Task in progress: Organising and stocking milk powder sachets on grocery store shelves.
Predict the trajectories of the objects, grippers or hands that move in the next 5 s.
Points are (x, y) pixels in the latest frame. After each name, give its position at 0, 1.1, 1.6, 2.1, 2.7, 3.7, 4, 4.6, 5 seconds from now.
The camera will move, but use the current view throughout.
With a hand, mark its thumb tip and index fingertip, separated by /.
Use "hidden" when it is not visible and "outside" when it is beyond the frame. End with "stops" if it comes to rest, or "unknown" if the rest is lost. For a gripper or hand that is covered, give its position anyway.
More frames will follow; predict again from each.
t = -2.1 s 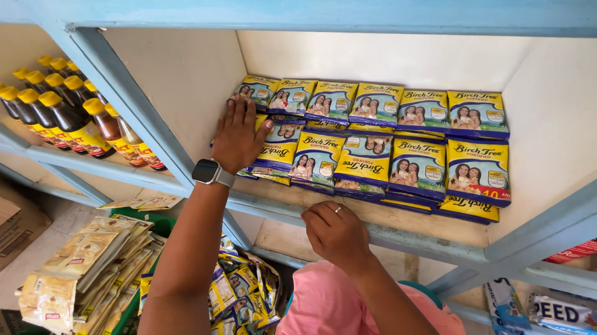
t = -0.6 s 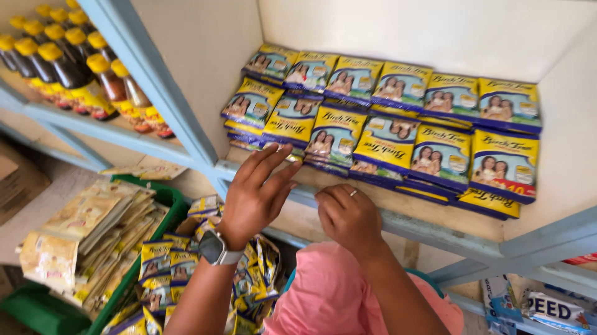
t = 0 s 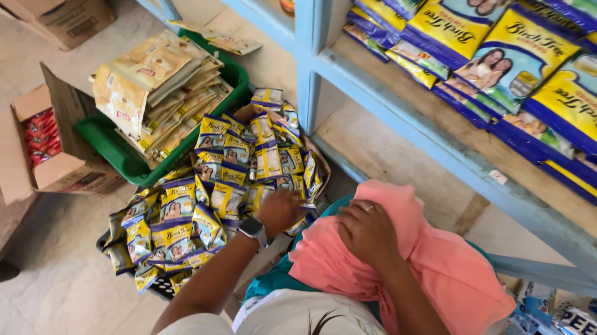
yellow Birch Tree twin sachet: hidden (322, 189) (417, 256) (380, 233) (417, 246) (437, 250) (442, 260) (468, 303) (448, 299)
left hand: (304, 214)/(301, 203) (323, 166)/(320, 172) (380, 283)/(389, 261) (359, 235)/(351, 227) (357, 213)/(354, 210) (394, 195)/(391, 197) (392, 200)/(387, 203) outside (450, 316)/(463, 306)
right hand: (340, 226)/(337, 212) (356, 215)/(358, 199) (467, 233)/(464, 211) (420, 227)/(423, 214) (497, 264)/(491, 265) (515, 284)/(494, 268) (531, 308)/(512, 302) (538, 297)/(464, 247) (481, 316)/(428, 285)

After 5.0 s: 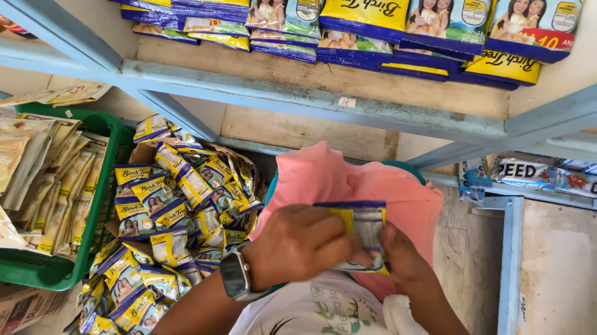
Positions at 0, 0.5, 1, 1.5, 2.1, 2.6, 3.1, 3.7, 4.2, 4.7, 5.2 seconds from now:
yellow Birch Tree twin sachet: (359, 236) (345, 253) (332, 225) (376, 181) outside outside outside outside outside hidden hidden
left hand: (349, 259)/(350, 246) (356, 240)/(347, 212) (340, 201)/(328, 189) (365, 216)/(381, 180) outside outside outside (534, 33)/outside (408, 250)/(431, 214) (218, 193)/(202, 173) (189, 239)/(158, 213)
right hand: (399, 231)/(356, 226) (363, 306)/(321, 249) (340, 235)/(334, 209) (387, 206)/(400, 163) (433, 192)/(456, 161) (402, 203)/(408, 184) (376, 208)/(377, 193) (381, 215)/(383, 207) (380, 221)/(381, 214) (410, 211)/(409, 209) (397, 231)/(408, 222)

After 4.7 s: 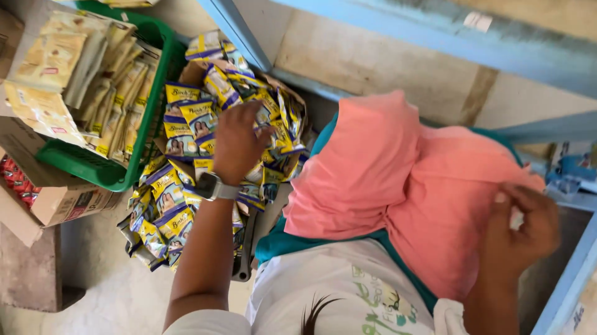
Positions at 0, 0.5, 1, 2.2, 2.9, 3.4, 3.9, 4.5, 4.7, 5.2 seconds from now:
yellow Birch Tree twin sachet: (202, 128) (202, 128) (219, 123) (236, 178) (389, 318) (398, 170) (398, 155) (428, 171) (412, 156) (384, 134)
left hand: (275, 129)/(263, 104) (236, 169)/(211, 137) (232, 145)/(213, 141) (208, 132)/(212, 137) (319, 254)/(328, 243) (331, 137)/(330, 107) (334, 151)/(335, 139) (346, 174)/(349, 139) (377, 103)/(378, 69) (348, 144)/(360, 94)
right hand: (502, 196)/(502, 193) (475, 214)/(495, 208) (481, 223)/(506, 219) (468, 258)/(497, 250) (400, 197)/(381, 168) (472, 168)/(462, 159) (484, 154)/(470, 153) (422, 198)/(433, 183) (419, 220)/(432, 200) (418, 135)/(410, 126)

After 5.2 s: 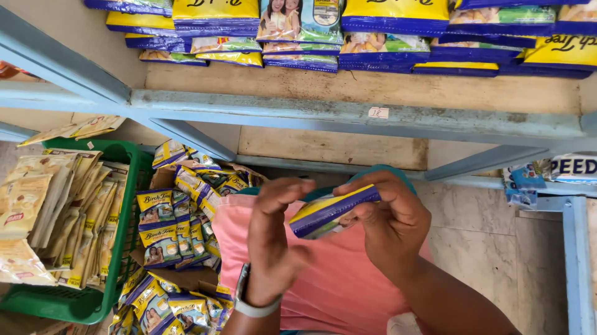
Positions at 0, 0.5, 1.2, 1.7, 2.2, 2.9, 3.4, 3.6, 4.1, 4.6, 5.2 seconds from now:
yellow Birch Tree twin sachet: (334, 211) (325, 211) (351, 217) (357, 146) outside outside outside outside hidden hidden hidden
pink cloth: (336, 274) (336, 274) (336, 274) (336, 274) (336, 274) (336, 274) (335, 264) (334, 275) (307, 275) (397, 250) (394, 240)
left hand: (301, 235)/(302, 188) (316, 211)/(303, 192) (354, 250)/(308, 178) (348, 197)/(340, 145) outside outside (248, 230)/(236, 204) (256, 240)/(241, 216) (185, 214)/(173, 215) (284, 212)/(287, 205) (305, 198)/(295, 185)
right hand: (361, 205)/(354, 197) (343, 204)/(348, 179) (388, 197)/(393, 191) (371, 190)/(419, 147) (475, 7)/outside (458, 36)/outside (437, 248)/(443, 219) (438, 243)/(446, 215) (451, 233)/(466, 230) (524, 222)/(533, 205) (524, 235)/(526, 219)

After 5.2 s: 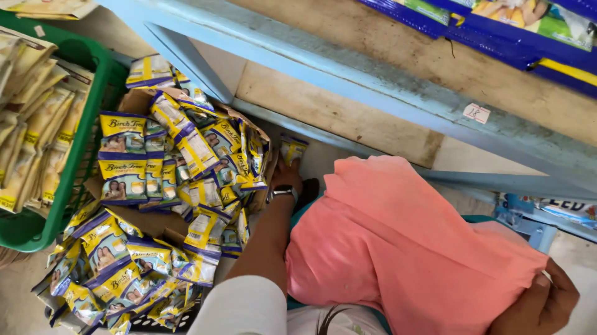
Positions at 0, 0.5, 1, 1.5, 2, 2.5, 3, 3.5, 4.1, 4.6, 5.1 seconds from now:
yellow Birch Tree twin sachet: (292, 151) (311, 164) (317, 151) (378, 258) (423, 329) (448, 287) (435, 291) (420, 293) (402, 277) (405, 231) (441, 185)
pink cloth: (401, 251) (415, 255) (497, 301) (497, 301) (497, 301) (387, 261) (393, 205) stops
left hand: (302, 170)/(294, 154) (306, 171)/(306, 164) (308, 163)/(287, 130) (376, 250)/(375, 212) outside (351, 209)/(363, 202) (419, 275)/(423, 239) (408, 274)/(406, 260) (392, 237)/(385, 232) (386, 237)/(385, 174) (367, 203)/(393, 166)
right hand: (539, 284)/(545, 268) (549, 282)/(546, 273) (440, 285)/(472, 262) (368, 280)/(360, 250) (451, 287)/(388, 249) (478, 290)/(479, 245) (443, 288)/(456, 256) (424, 285)/(442, 269) (423, 277)/(438, 247) (403, 258)/(436, 229) (417, 232)/(466, 194)

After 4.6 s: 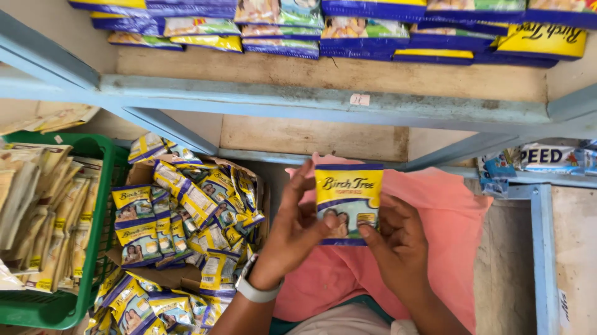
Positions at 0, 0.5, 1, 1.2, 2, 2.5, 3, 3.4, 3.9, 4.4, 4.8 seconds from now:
yellow Birch Tree twin sachet: (348, 204) (310, 148) outside outside outside outside outside outside outside outside outside
left hand: (330, 212)/(314, 163) (276, 177)/(268, 143) outside outside outside outside (274, 27)/outside (207, 45)/outside (258, 34)/outside (264, 11)/outside (287, 15)/outside
right hand: (363, 231)/(380, 198) (349, 199)/(367, 157) (427, 59)/(433, 45) (404, 71)/(402, 60) (382, 68)/(388, 64) (376, 75)/(380, 66) (381, 76)/(386, 66) stops

